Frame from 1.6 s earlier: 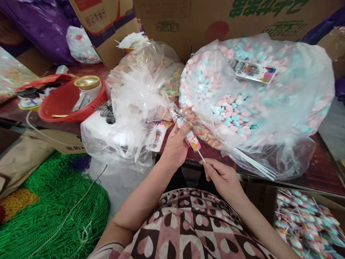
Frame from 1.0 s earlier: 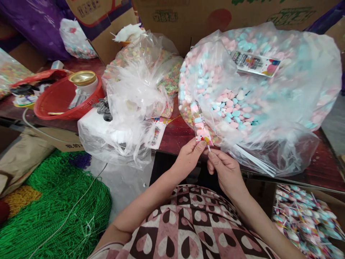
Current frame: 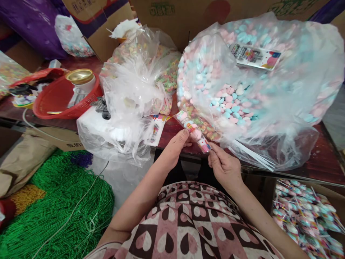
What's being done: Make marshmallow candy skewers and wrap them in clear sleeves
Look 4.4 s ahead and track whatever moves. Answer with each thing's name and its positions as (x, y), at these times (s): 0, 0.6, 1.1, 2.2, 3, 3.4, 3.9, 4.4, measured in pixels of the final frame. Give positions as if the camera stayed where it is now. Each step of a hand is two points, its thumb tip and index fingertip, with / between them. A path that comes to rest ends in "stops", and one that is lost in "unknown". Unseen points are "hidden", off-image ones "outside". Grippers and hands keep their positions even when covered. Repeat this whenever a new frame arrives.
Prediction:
marshmallow skewer in printed clear sleeve: (195, 132) (191, 133) (192, 128) (212, 133) (140, 119) (139, 120) (150, 118) (149, 119)
left hand: (188, 129)/(198, 135) (204, 134)/(204, 136) (206, 137)/(206, 146) (205, 146)/(203, 155) (144, 126)/(149, 133) (142, 126)/(148, 132) (154, 126)/(159, 133) (153, 127)/(158, 134)
right hand: (210, 152)/(204, 142) (204, 155)/(199, 151) (202, 154)/(198, 157) (200, 137)/(203, 132) (176, 115)/(175, 117) (178, 115)/(178, 116) (181, 123)/(181, 124) (184, 121)/(183, 124)

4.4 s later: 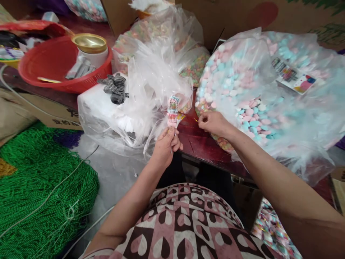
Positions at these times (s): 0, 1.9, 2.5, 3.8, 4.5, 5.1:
marshmallow skewer in printed clear sleeve: (172, 115) (197, 124) (215, 134) (210, 127) (220, 141) (206, 141)
gold twist tie: (197, 121) (195, 141) (204, 148) (203, 142) (223, 128) (206, 138)
right hand: (200, 124)/(199, 126) (197, 142)/(197, 143) (205, 145)/(204, 144) (206, 141)/(203, 145) (228, 132)/(223, 135) (211, 143)/(206, 150)

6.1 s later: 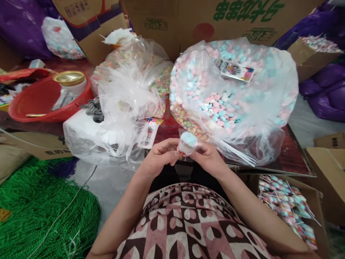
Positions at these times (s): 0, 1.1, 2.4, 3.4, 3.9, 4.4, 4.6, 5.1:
left hand: (180, 152)/(183, 144) (195, 138)/(195, 134) (195, 147)/(197, 148) (195, 150)/(198, 151) (180, 114)/(192, 122) (210, 126)/(219, 117) (203, 126)/(204, 125) (187, 135)/(190, 139)

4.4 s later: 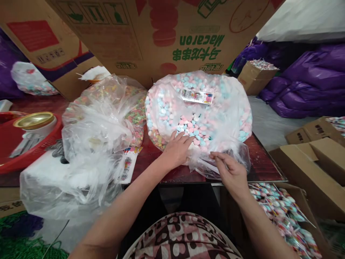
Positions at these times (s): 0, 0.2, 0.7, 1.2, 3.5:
left hand: (187, 149)/(194, 139) (182, 149)/(183, 148) (167, 162)/(171, 165) (168, 164)/(170, 167) (169, 173)/(171, 178)
right hand: (216, 158)/(209, 154) (210, 150)/(203, 147) (215, 168)/(212, 164) (216, 166)/(212, 165) (194, 134)/(190, 129)

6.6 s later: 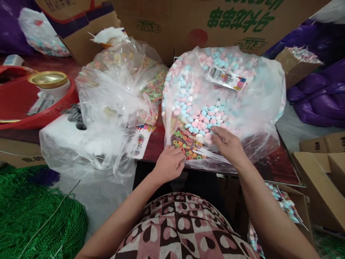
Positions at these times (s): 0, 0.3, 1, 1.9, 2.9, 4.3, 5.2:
white skewer stick: hidden (205, 152) (200, 154) (220, 139) (205, 142) (204, 140) (215, 137)
blue marshmallow: hidden hidden hidden hidden (194, 137) (195, 137) (203, 135)
left hand: (180, 160)/(182, 162) (181, 152)/(186, 153) (188, 146)/(188, 146) (189, 128)/(187, 127) (196, 137)/(194, 133) (190, 139)/(190, 133) (184, 139)/(182, 134)
right hand: (214, 135)/(208, 130) (207, 152)/(204, 150) (206, 153)/(205, 156) (215, 134)/(210, 134) (203, 139)/(199, 137) (195, 140)/(192, 141) (202, 135)/(202, 139)

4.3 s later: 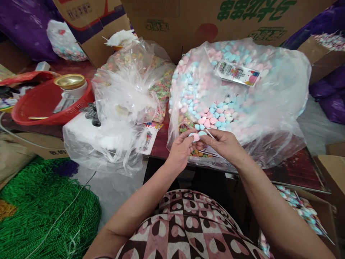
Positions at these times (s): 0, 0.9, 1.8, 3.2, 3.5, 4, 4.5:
white skewer stick: (212, 137) (223, 133) hidden (212, 148) (220, 159) (208, 167) (216, 163)
blue marshmallow: (202, 134) (210, 131) hidden hidden hidden hidden hidden
left hand: (197, 135)/(197, 130) (191, 135)/(189, 130) (193, 135)/(191, 131) (201, 138)/(199, 137) (199, 138)/(197, 135) (194, 138)/(194, 136) (192, 138)/(193, 136)
right hand: (202, 136)/(199, 137) (209, 131)/(210, 135) unknown

